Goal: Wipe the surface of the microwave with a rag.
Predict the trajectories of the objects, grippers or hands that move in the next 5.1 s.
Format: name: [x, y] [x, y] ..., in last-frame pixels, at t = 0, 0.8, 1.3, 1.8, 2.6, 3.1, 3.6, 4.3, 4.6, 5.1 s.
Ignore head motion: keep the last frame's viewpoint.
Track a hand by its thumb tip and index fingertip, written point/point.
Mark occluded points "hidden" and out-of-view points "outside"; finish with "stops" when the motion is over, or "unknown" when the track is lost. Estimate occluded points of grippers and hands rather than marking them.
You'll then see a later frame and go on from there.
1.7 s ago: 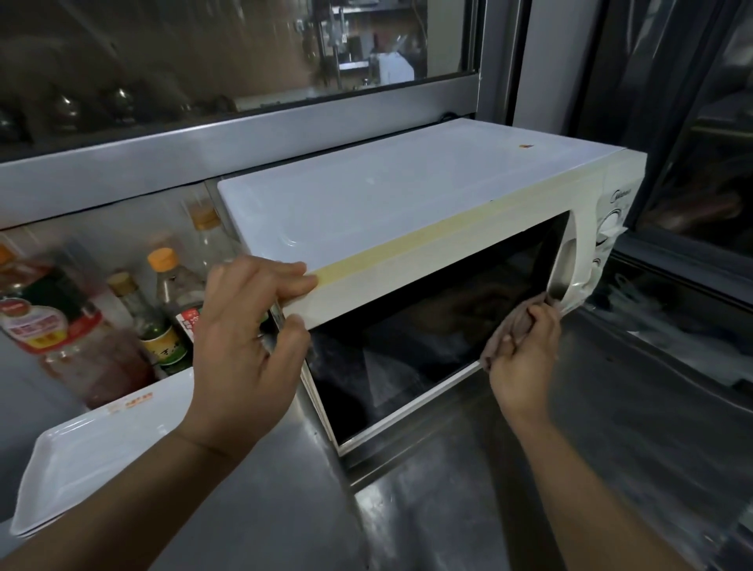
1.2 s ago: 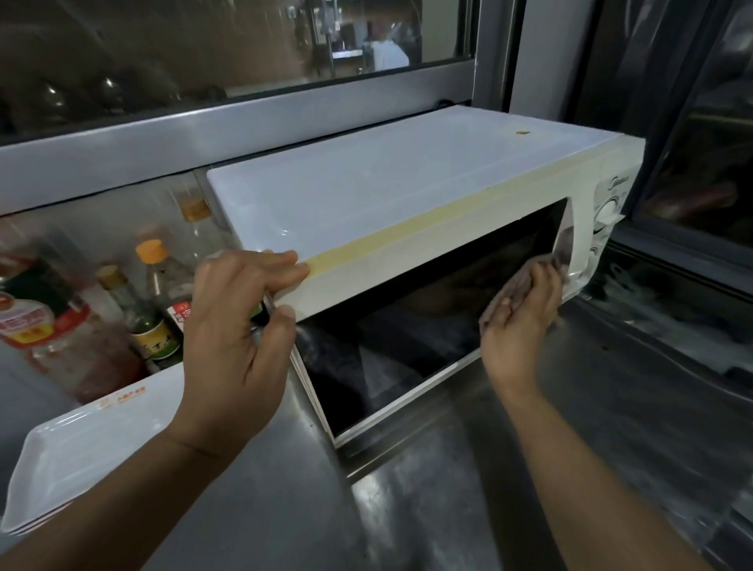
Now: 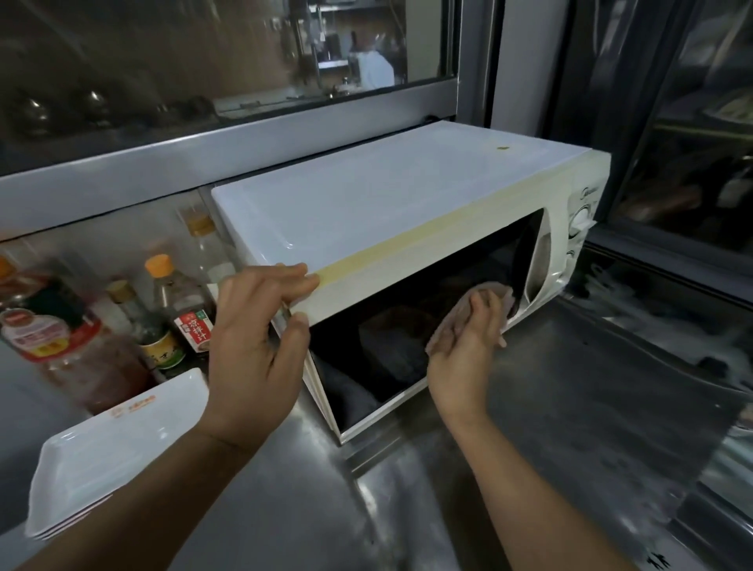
brown cloth rag: [471, 312] [393, 308] [393, 380] [372, 407] [340, 415] [326, 371] [349, 437] [360, 435] [420, 394] [348, 440]
left hand: [293, 311]/[312, 281] [292, 326]/[313, 278] [282, 337]/[310, 271] [273, 339]/[303, 275] [249, 341]/[296, 273] [242, 347]/[297, 273] [257, 353]/[298, 273] [265, 350]/[301, 278] [277, 304]/[305, 281] [295, 276]/[315, 264]
right hand: [455, 335]/[473, 290] [388, 324]/[407, 281] [394, 394]/[394, 363] [375, 419]/[378, 390] [325, 428]/[339, 408] [305, 369]/[329, 360] [337, 444]/[348, 429] [363, 424]/[385, 417] [428, 380]/[440, 381] [362, 432]/[365, 423]

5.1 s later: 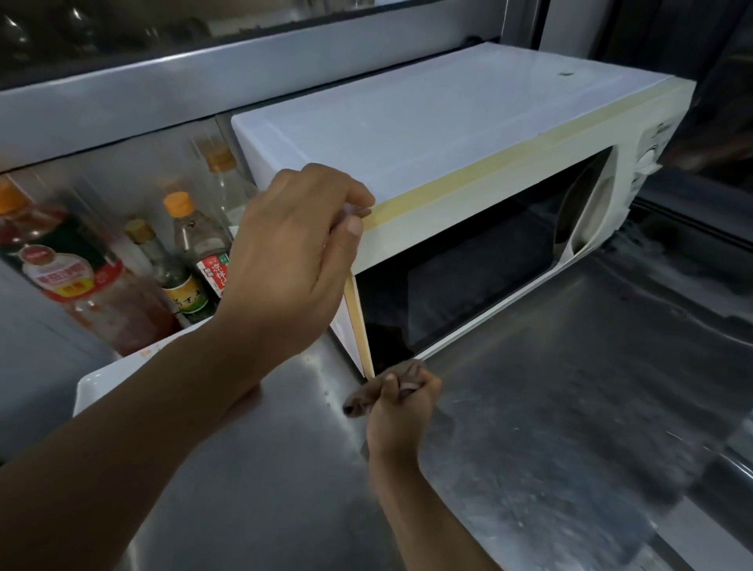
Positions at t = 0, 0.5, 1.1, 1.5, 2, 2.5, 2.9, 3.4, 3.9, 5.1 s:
brown cloth rag: [382, 389] [482, 323] [541, 285] [553, 277] [592, 229] [630, 161] [679, 138] [641, 121] [417, 265] [285, 204]
left hand: [351, 213]/[369, 202] [490, 175]/[516, 142] [523, 154]/[542, 136] [530, 156]/[542, 138] [527, 156]/[539, 141] [511, 164]/[535, 140] [521, 159]/[529, 118] [336, 199]/[333, 109] outside [144, 238]/[185, 180]
right hand: [396, 381]/[400, 373] [489, 312]/[504, 310] [548, 278]/[560, 269] [567, 270]/[582, 259] [600, 218]/[626, 208] [636, 145]/[656, 124] [680, 126]/[687, 79] [619, 113]/[623, 40] [430, 267]/[397, 235] [295, 219]/[278, 174]

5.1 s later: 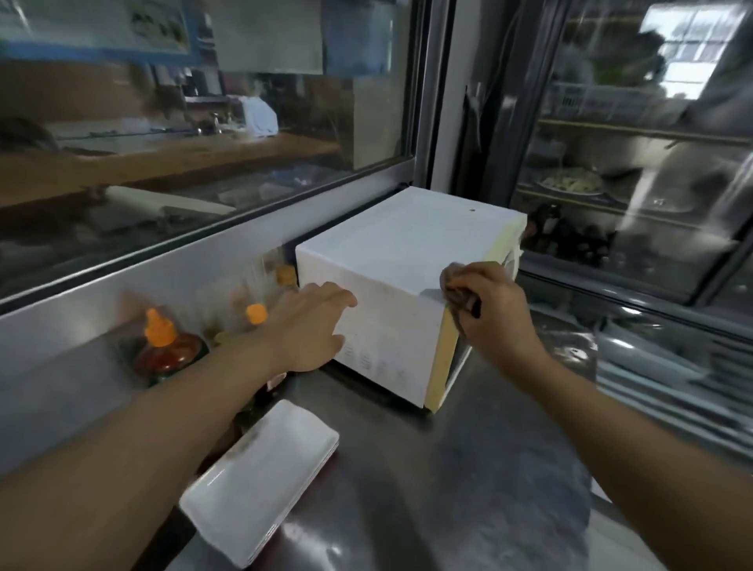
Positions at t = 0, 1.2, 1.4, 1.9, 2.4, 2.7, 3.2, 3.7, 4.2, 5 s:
brown cloth rag: [458, 297] [404, 338] [398, 285] [379, 316] [352, 315] [333, 290] [319, 261] [325, 273] [348, 289] [382, 324]
left hand: [345, 332]/[357, 293] [338, 304]/[359, 263] [324, 291]/[345, 245] [311, 280]/[336, 243] [296, 295]/[320, 240] [294, 292]/[315, 240] [290, 297]/[315, 239] [293, 305]/[316, 243] [302, 307]/[319, 240] [321, 322]/[338, 252]
right hand: [464, 303]/[452, 284] [415, 359]/[405, 346] [401, 317]/[385, 296] [388, 348]/[375, 323] [363, 347]/[356, 326] [343, 331]/[337, 313] [324, 304]/[318, 285] [329, 311]/[325, 289] [355, 323]/[347, 299] [386, 361]/[371, 336]

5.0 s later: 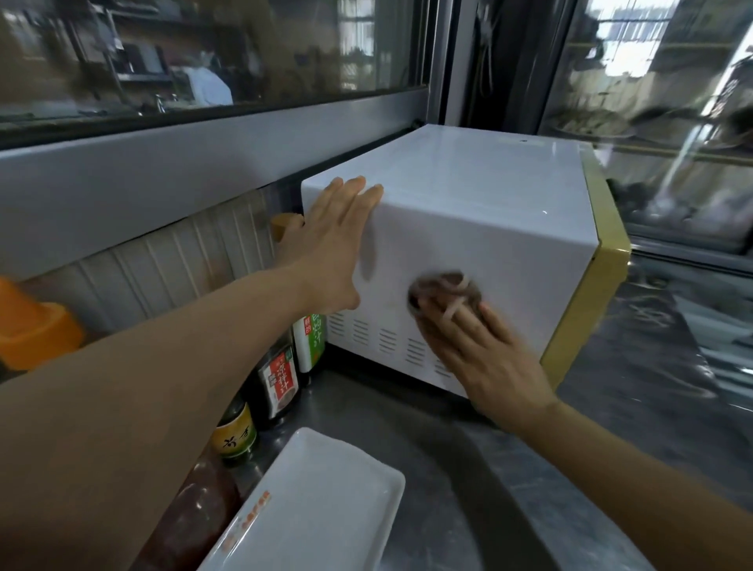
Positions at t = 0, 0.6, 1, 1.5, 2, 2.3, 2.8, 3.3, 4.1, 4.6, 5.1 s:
brown cloth rag: [445, 295] [554, 294] [616, 260] [546, 390] [570, 338] [552, 383] [483, 379] [428, 361] [367, 289] [344, 310] [353, 338]
left hand: [352, 301]/[374, 183] [359, 301]/[378, 185] [408, 308]/[438, 193] [419, 311]/[442, 202] [417, 311]/[441, 202] [409, 303]/[436, 197] [350, 276]/[383, 180] [328, 272]/[379, 180] [306, 276]/[336, 174] [306, 272]/[334, 174] [312, 274]/[335, 177]
right hand: [461, 351]/[428, 316] [549, 348]/[520, 299] [573, 302]/[585, 235] [522, 421]/[534, 369] [524, 358]/[572, 316] [530, 409]/[545, 361] [524, 450]/[482, 406] [454, 412]/[419, 377] [386, 343]/[366, 318] [361, 361]/[338, 334] [381, 372]/[350, 358]

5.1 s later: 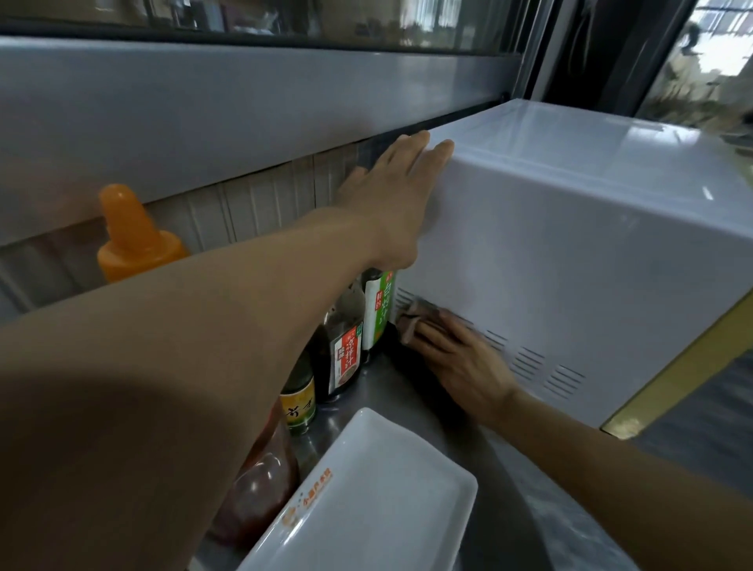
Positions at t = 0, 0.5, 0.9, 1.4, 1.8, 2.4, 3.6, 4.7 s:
brown cloth rag: [416, 320] [468, 349] [470, 349] [476, 354] [551, 400] outside [744, 313] [630, 443]
left hand: [397, 244]/[441, 137] [399, 247]/[442, 135] [403, 247]/[444, 134] [514, 281]/[584, 166] [512, 289]/[581, 173] [563, 295]/[622, 156] [592, 322]/[700, 198] [589, 323]/[677, 194]
right hand: [443, 361]/[410, 341] [496, 397]/[456, 370] [496, 399]/[462, 369] [502, 409]/[466, 377] [606, 484]/[567, 441] outside [733, 312]/outside [636, 443]/[642, 430]

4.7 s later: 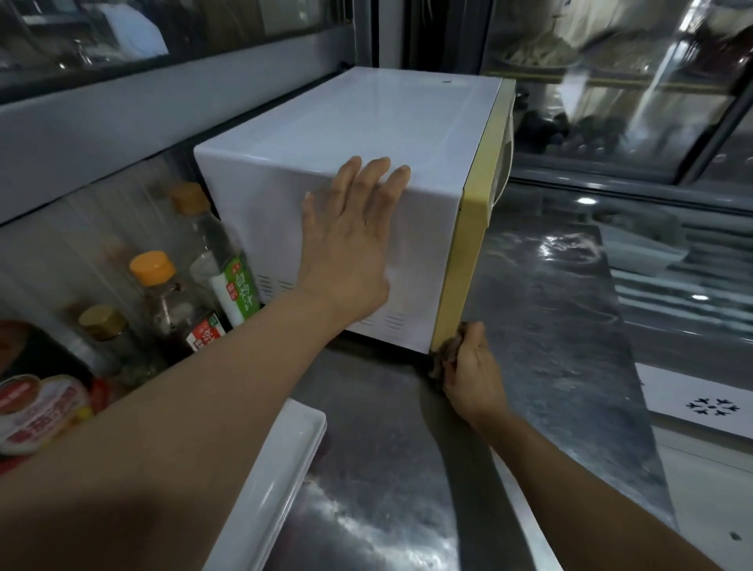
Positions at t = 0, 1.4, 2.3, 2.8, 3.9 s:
brown cloth rag: [448, 357] outside outside outside outside
left hand: [375, 276]/[398, 166] outside outside outside outside
right hand: [455, 356]/[453, 345] outside outside outside outside

